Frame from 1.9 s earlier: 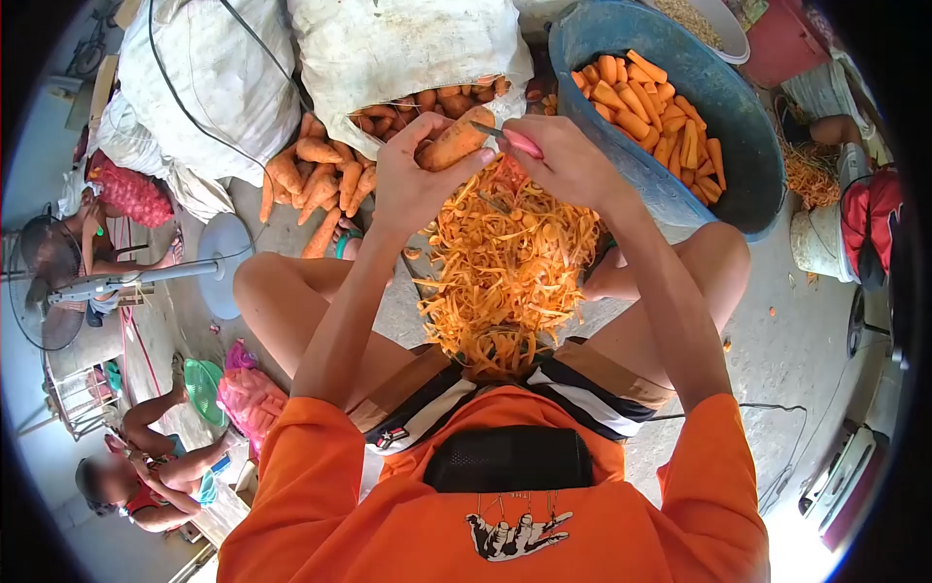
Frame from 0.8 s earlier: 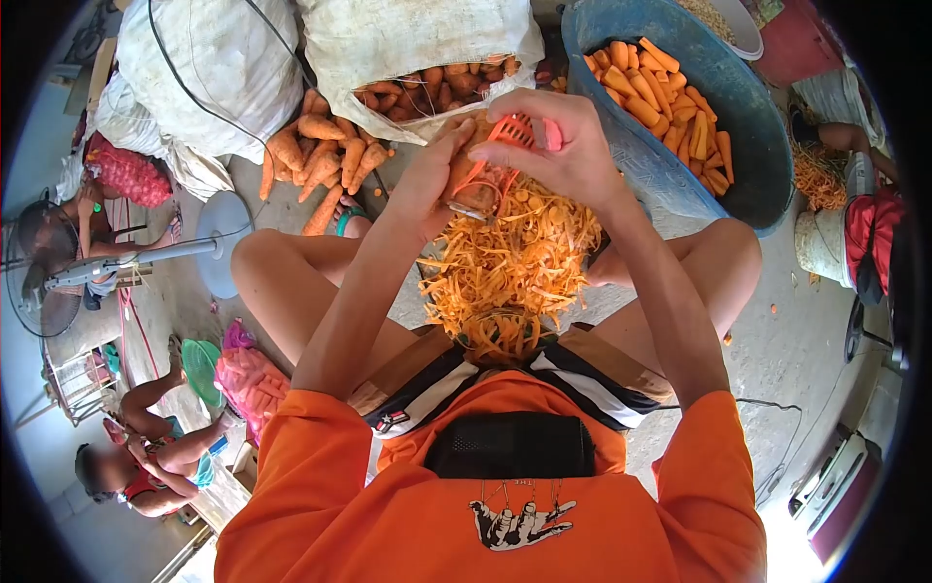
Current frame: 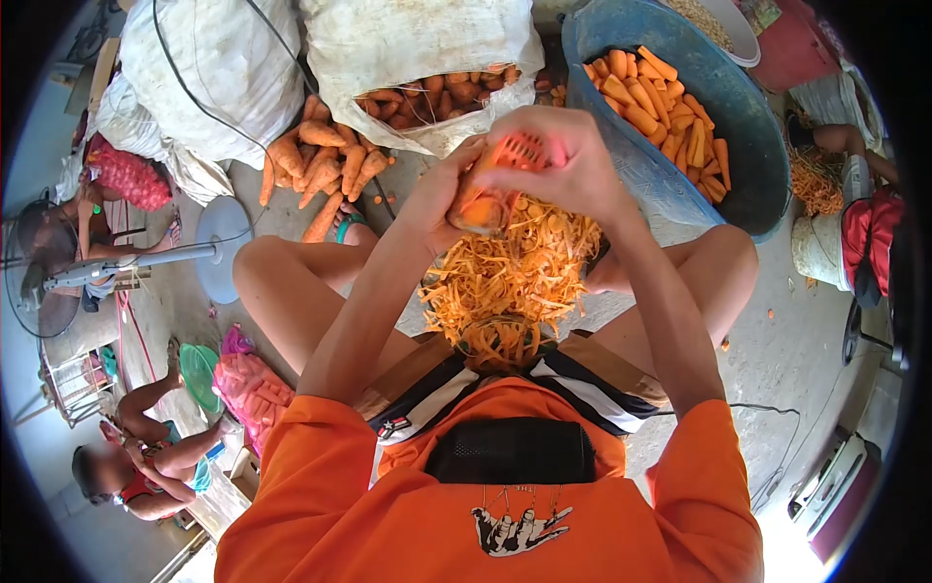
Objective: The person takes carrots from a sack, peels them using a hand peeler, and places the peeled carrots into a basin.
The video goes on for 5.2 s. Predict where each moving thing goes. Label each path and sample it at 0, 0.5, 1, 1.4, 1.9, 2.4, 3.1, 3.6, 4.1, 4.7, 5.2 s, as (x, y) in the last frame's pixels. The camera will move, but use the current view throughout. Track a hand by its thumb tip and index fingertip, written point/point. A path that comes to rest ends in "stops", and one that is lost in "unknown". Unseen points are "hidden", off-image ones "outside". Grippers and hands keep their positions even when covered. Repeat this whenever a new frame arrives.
thick carrot: (481, 192) (481, 188) (482, 186) (478, 191) (485, 195) (478, 199) (476, 183) (479, 190) (475, 176) (467, 180) (473, 193)
pink-handled knife: (555, 149) (610, 80) (578, 137) (567, 147) (630, 82) (561, 159) (596, 117) (562, 155) (612, 81) (573, 139) (553, 188)
orange hand peeler: (501, 175) (565, 94) (532, 152) (513, 169) (579, 93) (508, 184) (542, 142) (505, 179) (563, 96) (519, 156) (505, 193)
right hand: (502, 140)/(522, 125) (538, 91)/(553, 82) (514, 127)/(544, 122) (512, 131)/(536, 129) (554, 84)/(576, 87) (503, 153)/(528, 143) (507, 145)/(534, 122) (495, 178)/(502, 136) (547, 91)/(559, 82) (502, 149)/(519, 117) (499, 167)/(515, 142)

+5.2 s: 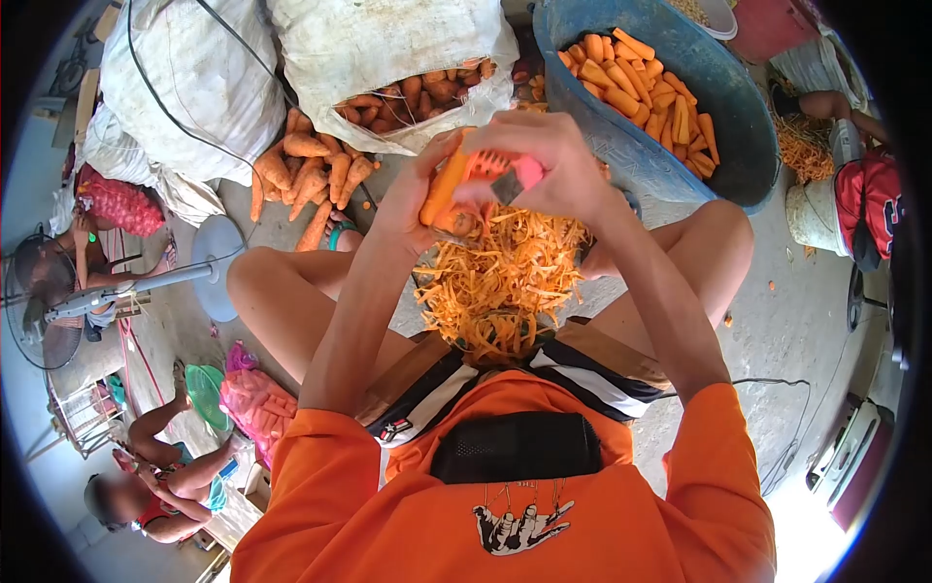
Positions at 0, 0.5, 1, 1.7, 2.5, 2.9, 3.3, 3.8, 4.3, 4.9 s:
thick carrot: (450, 187) (458, 189) (456, 185) (458, 188) (462, 184) (464, 168) (394, 149) (462, 162) (448, 160) (429, 162)
pink-handled knife: (526, 172) (559, 94) (590, 64) (572, 80) hidden hidden (534, 111) (496, 146) (478, 165) (542, 116)
orange hand peeler: (478, 182) (515, 110) (537, 80) (529, 93) (536, 102) (567, 114) (538, 150) (506, 190) (491, 201) (542, 161)
left hand: (455, 136)/(475, 137) (443, 135)/(473, 142) (449, 141)/(475, 141) (453, 138)/(477, 145) (453, 139)/(481, 143) (482, 199)/(467, 162) (368, 130)/(388, 123) (487, 179)/(474, 159) (472, 169)/(453, 153) (460, 174)/(452, 168)
right hand: (469, 157)/(483, 131) (502, 113)/(511, 89) (529, 69)/(535, 61) (517, 84)/(516, 77) (543, 65)/(573, 82) (569, 81)/(588, 80) (528, 134)/(538, 114) (501, 165)/(504, 147) (491, 176)/(491, 164) (542, 135)/(558, 131)

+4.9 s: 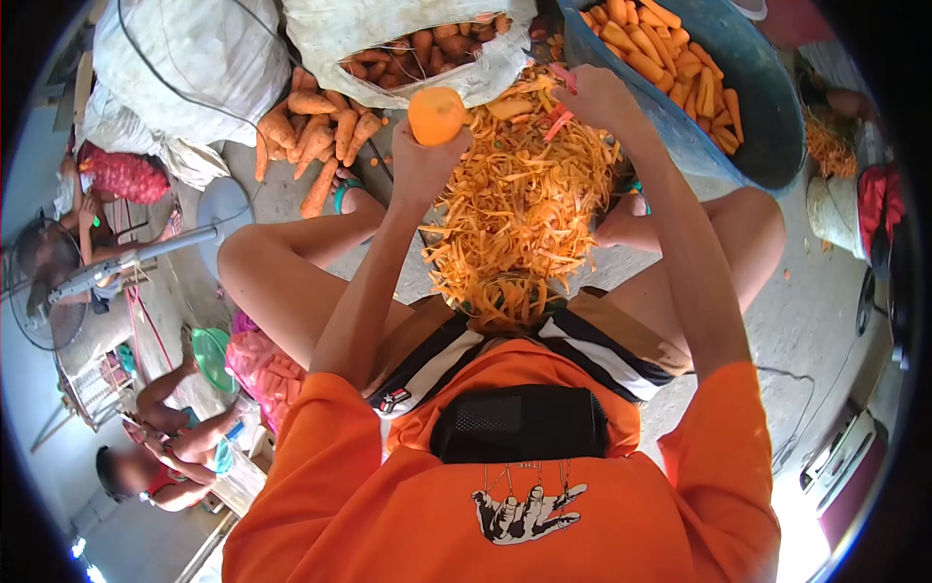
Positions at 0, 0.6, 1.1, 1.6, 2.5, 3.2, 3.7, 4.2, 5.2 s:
thick carrot: (435, 115) (451, 106) (475, 132) hidden hidden hidden hidden hidden hidden
tapered carrot: hidden hidden hidden hidden hidden (432, 61) (497, 47) (480, 87) (390, 81)
pink-handled knife: (561, 73) (481, 113) (601, 30) (746, 10) (710, 12) (739, 23) (590, 52) (533, 79) (535, 119)
orange hand peeler: (559, 120) (499, 149) (582, 73) (680, 9) (646, 13) (672, 16) (586, 95) (540, 126) (466, 182)
left hand: (469, 129)/(460, 122) (486, 117)/(479, 111) (503, 154)/(493, 157) (581, 55)/(578, 56) (439, 68)/(424, 73) (439, 49)/(421, 52) (515, 39)/(529, 62) (503, 94)/(469, 99) (381, 35)/(420, 31)
right hand: (561, 93)/(577, 90) (505, 123)/(514, 116) (582, 54)/(608, 54) (693, 2)/(699, 14) (661, 11)/(669, 14) (692, 17)/(700, 21) (587, 68)/(598, 59) (530, 92)/(540, 88) (521, 133)/(538, 126)

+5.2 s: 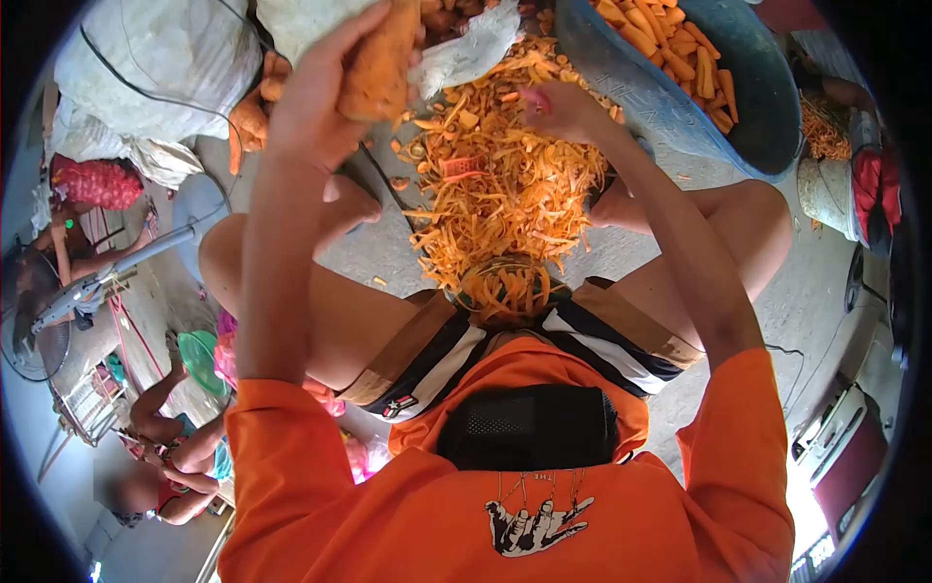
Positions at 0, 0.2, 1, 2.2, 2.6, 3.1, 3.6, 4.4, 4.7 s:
tapered carrot: (382, 61) (354, 52) (378, 32) (472, 77) (473, 64) (469, 86) (467, 85) (459, 92) (456, 93)
pink-handled knife: (534, 99) (478, 149) (453, 98) outside outside outside outside (562, 6) (582, 8)
orange hand peeler: (460, 168) (450, 161) (451, 121) (522, 23) (512, 15) (528, 13) outside (512, 42) (533, 42)
left hand: (371, 7)/(417, 3) outside outside (454, 21)/(486, 20) (456, 21)/(480, 14) (459, 28)/(484, 15) (455, 38)/(490, 23) (441, 32)/(473, 21) (451, 37)/(479, 22)
right hand: (520, 114)/(536, 106) (481, 165)/(483, 149) (437, 119)/(435, 101) (475, 35)/outside (477, 19)/outside (491, 15)/outside outside (485, 23)/(493, 3) (503, 9)/outside

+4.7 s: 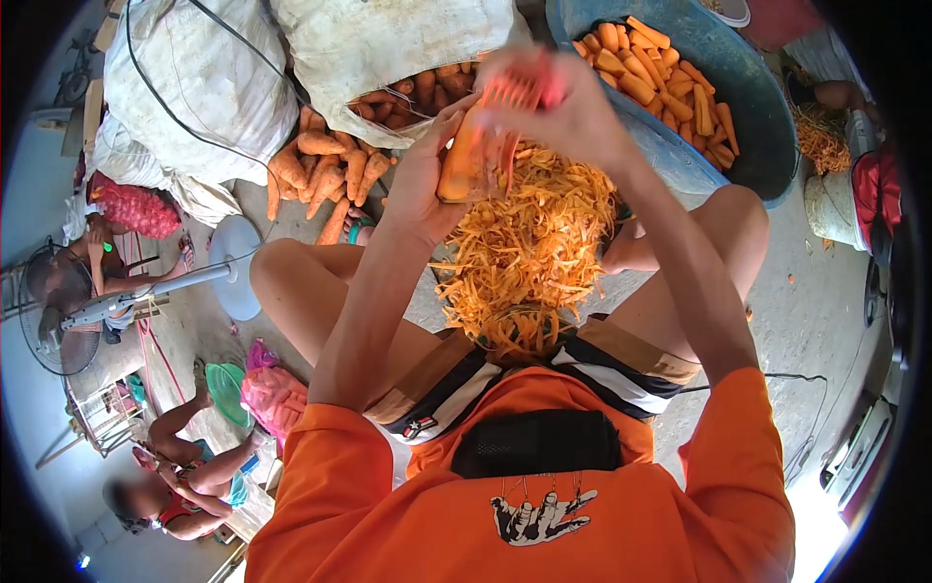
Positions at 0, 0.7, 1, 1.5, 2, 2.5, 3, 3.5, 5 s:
tapered carrot: (465, 157) (469, 158) (472, 160) (472, 175) (466, 173) (477, 169) (477, 165) (476, 183) (472, 170)
pink-handled knife: (552, 80) (578, 54) (596, 30) (549, 89) (555, 91) (552, 93) (549, 95) (546, 98) (584, 49)
orange hand peeler: (504, 121) (523, 91) (536, 59) (496, 135) (499, 133) (527, 114) (528, 108) (492, 147) (529, 74)
left hand: (458, 111)/(480, 95) (461, 116)/(484, 104) (464, 120)/(491, 114) (463, 125)/(486, 117) (455, 115)/(482, 106) (468, 126)/(499, 127) (467, 124)/(496, 119) stops
right hand: (492, 89)/(497, 76) (502, 83)/(506, 69) (514, 56)/(523, 43) (482, 125)/(487, 96) (479, 133)/(486, 100) (522, 39)/(528, 31) (521, 46)/(532, 39) (476, 117)/(481, 102) (511, 70)/(535, 65)

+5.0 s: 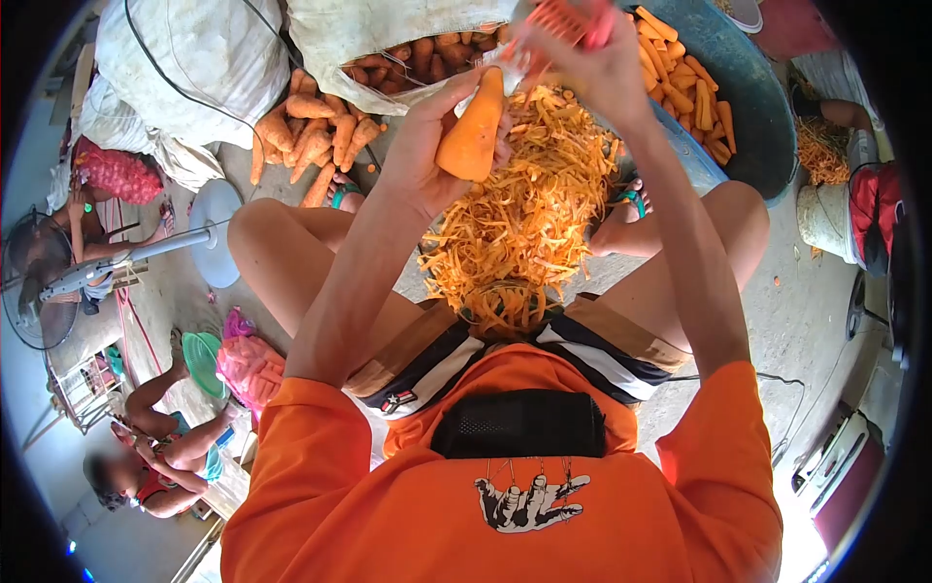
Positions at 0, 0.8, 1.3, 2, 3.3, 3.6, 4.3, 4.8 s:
tapered carrot: (472, 130) (470, 143) (471, 131) (444, 66) (465, 76) (467, 74) (528, 201) hidden
pink-handled knife: (601, 20) (557, 79) (585, 26) (561, 37) (518, 74) (507, 81) (696, 13) (734, 13)
orange hand peeler: (542, 38) (494, 111) (533, 49) (558, 71) (537, 121) (529, 127) (669, 49) (693, 34)
left hand: (472, 79)/(497, 79) (464, 80)/(486, 70) (465, 78)/(497, 75) (465, 67)/(442, 43) (490, 81)/(490, 87) (489, 85)/(486, 86) (572, 166)/(544, 200) (487, 76)/(481, 74)
right hand: (523, 32)/(548, 31) (488, 76)/(498, 43) (508, 48)/(523, 31) (533, 66)/(547, 45) (516, 94)/(521, 71) (505, 95)/(512, 78) (661, 18)/(679, 25) (685, 7)/(694, 11)

